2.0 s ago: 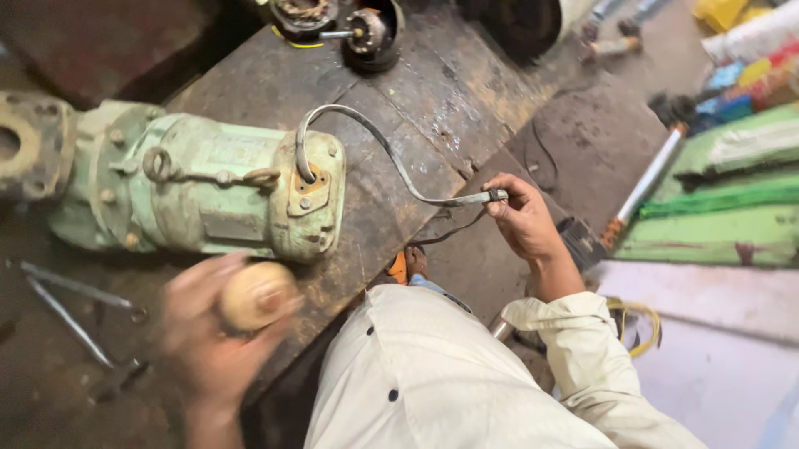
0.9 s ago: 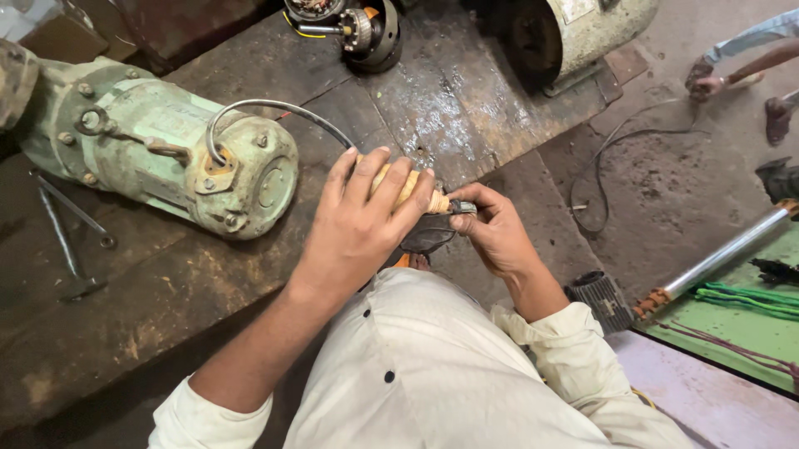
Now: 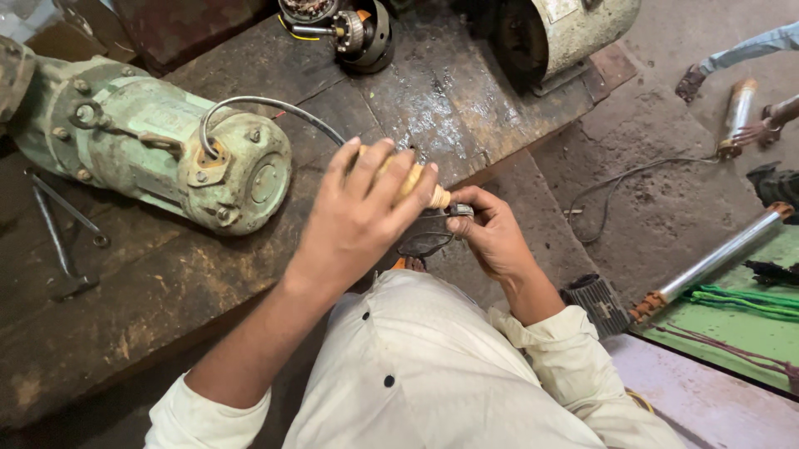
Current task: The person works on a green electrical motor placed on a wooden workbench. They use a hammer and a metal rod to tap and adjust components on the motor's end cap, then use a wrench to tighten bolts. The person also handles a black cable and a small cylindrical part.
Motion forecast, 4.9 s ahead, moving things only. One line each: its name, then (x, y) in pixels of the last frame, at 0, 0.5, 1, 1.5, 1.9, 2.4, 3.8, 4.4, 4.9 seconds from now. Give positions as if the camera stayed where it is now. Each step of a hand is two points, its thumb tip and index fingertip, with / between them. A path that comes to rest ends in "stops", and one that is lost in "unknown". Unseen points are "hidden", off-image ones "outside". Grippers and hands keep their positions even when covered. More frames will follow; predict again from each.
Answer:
tan oil bottle with nozzle: (409, 181) (413, 118) (417, 129) (438, 97) stops
flat black power cable: (322, 126) (327, 129) (347, 156) (364, 154) (368, 163) (539, 209) (280, 134) (211, 89) (247, 124)
small black rubber grommet: (454, 210) (459, 235) (443, 246) hidden hidden hidden hidden hidden hidden
left hand: (406, 198)/(427, 163) (420, 141)/(405, 99) (417, 142)/(414, 101) (511, 286)/(497, 246) (554, 306)/(526, 282) (516, 192)/(499, 186) (256, 146)/(228, 131) (222, 117)/(209, 110) (228, 132)/(222, 112)
right hand: (449, 224)/(449, 201) (459, 250)/(465, 221) (462, 254)/(467, 241) (530, 232)/(530, 224) (618, 314)/(647, 282) (731, 252)/(760, 233) (337, 173)/(341, 118) (206, 86)/(228, 71) (249, 141)/(275, 116)

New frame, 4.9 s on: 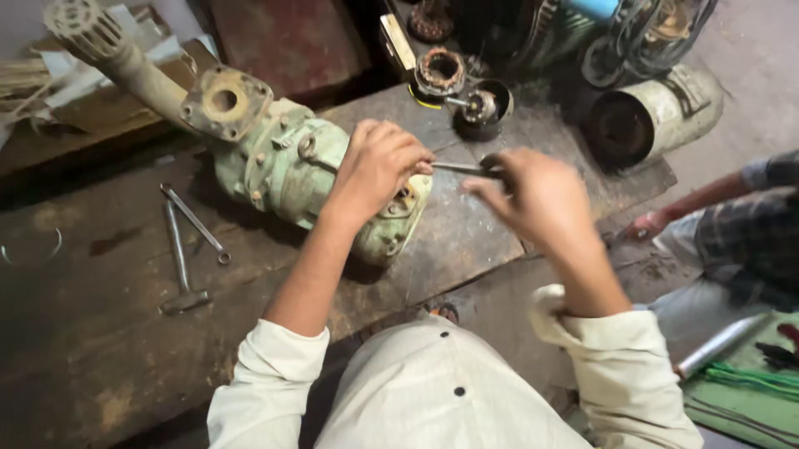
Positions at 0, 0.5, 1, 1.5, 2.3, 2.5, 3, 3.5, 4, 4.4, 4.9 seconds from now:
flat black power cable: (459, 168) (423, 182) (415, 159) (428, 92) (438, 108) (478, 114) (473, 121) (475, 123) (476, 124) (469, 120) (473, 125)
left hand: (429, 171)/(431, 154) (415, 180)/(400, 179) (427, 172)/(411, 135) (399, 74)/(411, 99) (427, 117)/(443, 134) (386, 142)/(392, 130) (388, 183)/(382, 176) (396, 187)/(392, 185) (338, 194)/(324, 184) (397, 184)/(386, 174) (391, 179)/(385, 175)
right hand: (471, 183)/(492, 167) (430, 191)/(453, 183) (433, 163)/(433, 145) (443, 195)/(441, 184) (408, 187)/(405, 166) (427, 149)/(425, 143) (429, 138)/(426, 142) stops

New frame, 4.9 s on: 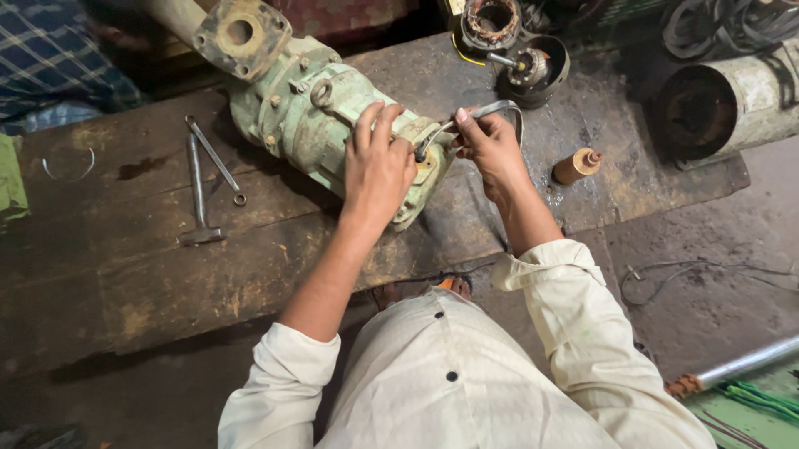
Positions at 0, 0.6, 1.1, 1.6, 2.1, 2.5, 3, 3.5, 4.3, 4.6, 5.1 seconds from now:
flat black power cable: (509, 106) (520, 125) (518, 131) (510, 125) (497, 129) (493, 134) (488, 126) (510, 149) (521, 163) (529, 149) (520, 144)
left hand: (410, 158)/(405, 153) (405, 145)/(405, 139) (414, 128)/(422, 111) (440, 166)/(446, 127) (419, 157)/(434, 128) (401, 152)/(418, 139) (408, 141)/(419, 127) (407, 137)/(412, 121) (421, 149)/(418, 150) (422, 143)/(420, 142) (426, 128)/(435, 113)
right hand: (461, 113)/(453, 123) (463, 138)/(455, 137) (457, 148)/(448, 139) (460, 142)/(444, 127) (440, 151)/(426, 135) (425, 146)/(415, 137) (426, 152)/(426, 139) (451, 146)/(446, 142) (458, 163)/(451, 157) (442, 162)/(437, 155) (450, 152)/(443, 132)

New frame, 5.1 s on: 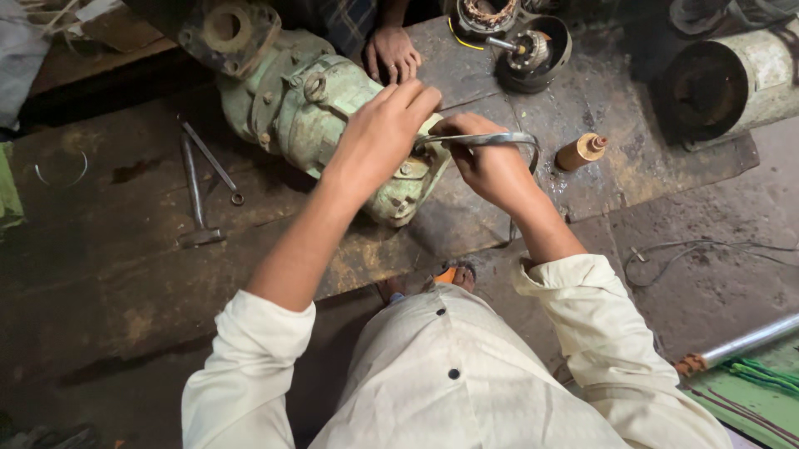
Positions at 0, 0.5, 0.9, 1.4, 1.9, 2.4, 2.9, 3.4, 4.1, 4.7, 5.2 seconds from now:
flat black power cable: (521, 138) (513, 143) (510, 142) (510, 144) (522, 141) (535, 171) (534, 173) (524, 163) (524, 166) (522, 165) (525, 142)
small black rubber grommet: hidden hidden hidden hidden (424, 146) (425, 164) (431, 168) hidden hidden hidden hidden
left hand: (423, 124)/(432, 109) (445, 153)/(445, 132) (423, 150)/(436, 135) (411, 146)/(430, 131) (409, 157)/(413, 137) (413, 154)/(421, 151) (422, 140)/(421, 141) (418, 142)/(423, 141) (415, 136)/(424, 132) (419, 144)/(437, 136) (440, 138)/(433, 127)
right hand: (449, 148)/(441, 127) (428, 151)/(419, 125) (427, 145)/(426, 132) (427, 138)/(431, 129) (442, 134)/(440, 139) (447, 174)/(443, 167) (449, 176)/(444, 166) (429, 175)/(432, 165) (437, 160)/(449, 147) (432, 156)/(439, 150) (434, 155)/(439, 149)

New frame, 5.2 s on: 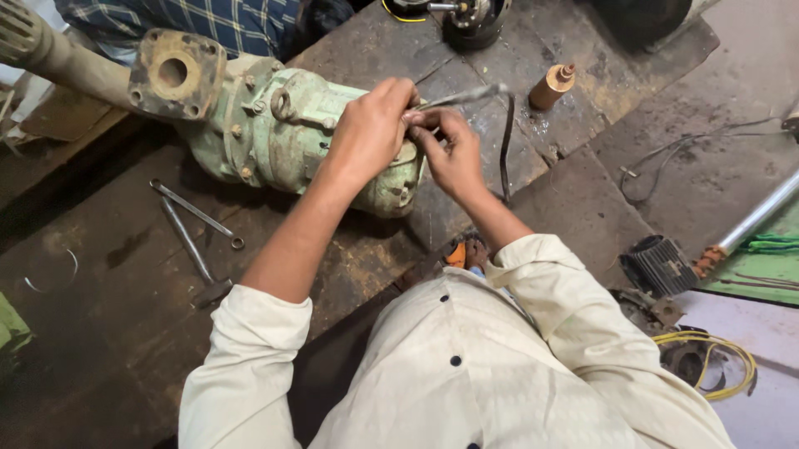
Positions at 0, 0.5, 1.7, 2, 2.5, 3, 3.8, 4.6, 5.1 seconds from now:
flat black power cable: (502, 90) (482, 70) (485, 86) (479, 91) (400, 114) (483, 95) (474, 90) (482, 85) (482, 85)
small black rubber grommet: hidden (395, 141) (402, 125) (400, 125) hidden hidden hidden (431, 153) (450, 186)
left hand: (416, 112)/(406, 103) (409, 110)/(393, 100) (387, 125)/(391, 107) (382, 131)/(388, 116) (382, 141)/(384, 128) (392, 135)/(389, 121) (390, 141)/(391, 118) (426, 161)/(417, 143) (434, 185)/(435, 174)
right hand: (415, 132)/(418, 124) (409, 154)/(413, 148) (413, 134)/(421, 117) (423, 130)/(420, 114) (425, 127)/(419, 107) (413, 135)/(406, 112) (408, 138)/(416, 118) (446, 162)/(435, 123) (459, 187)/(458, 164)

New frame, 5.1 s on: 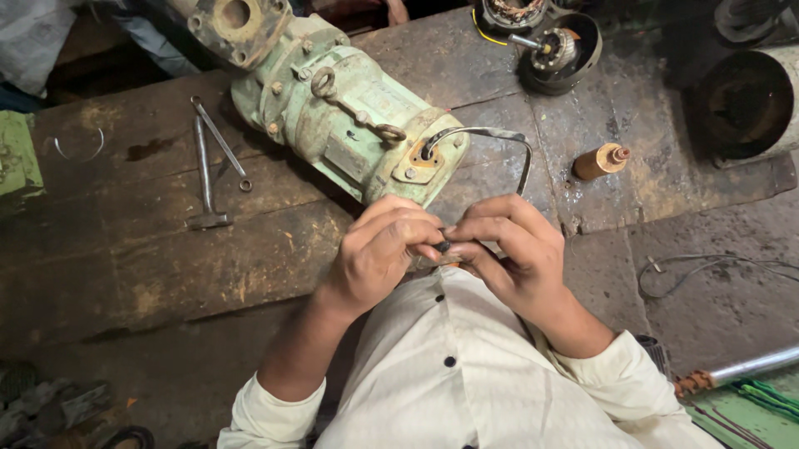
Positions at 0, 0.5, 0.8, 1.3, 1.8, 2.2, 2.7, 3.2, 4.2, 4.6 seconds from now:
small black rubber grommet: (443, 244) (453, 257) (445, 257) (413, 258) (348, 264) hidden hidden hidden (344, 269) (374, 269)
knife with dark blade: (221, 171) (221, 171) (221, 171) (221, 171) (221, 171) (221, 171) hidden hidden (392, 249) (430, 271)
left hand: (429, 236)/(431, 231) (446, 262)/(444, 249) (449, 254)/(444, 240) (417, 264)/(405, 249) (334, 264)/(326, 257) (223, 220)/(224, 222) (219, 176)/(214, 169) (253, 192)/(233, 174) (370, 267)/(354, 265) (373, 273)/(368, 265)
right hand: (452, 247)/(458, 228) (456, 262)/(471, 247) (453, 262)/(469, 247) (432, 274)/(425, 255) (359, 267)/(371, 273) (307, 269)/(319, 260) (338, 273)/(348, 266) (343, 281)/(352, 275) (381, 294)/(383, 292) (440, 298)/(441, 292)

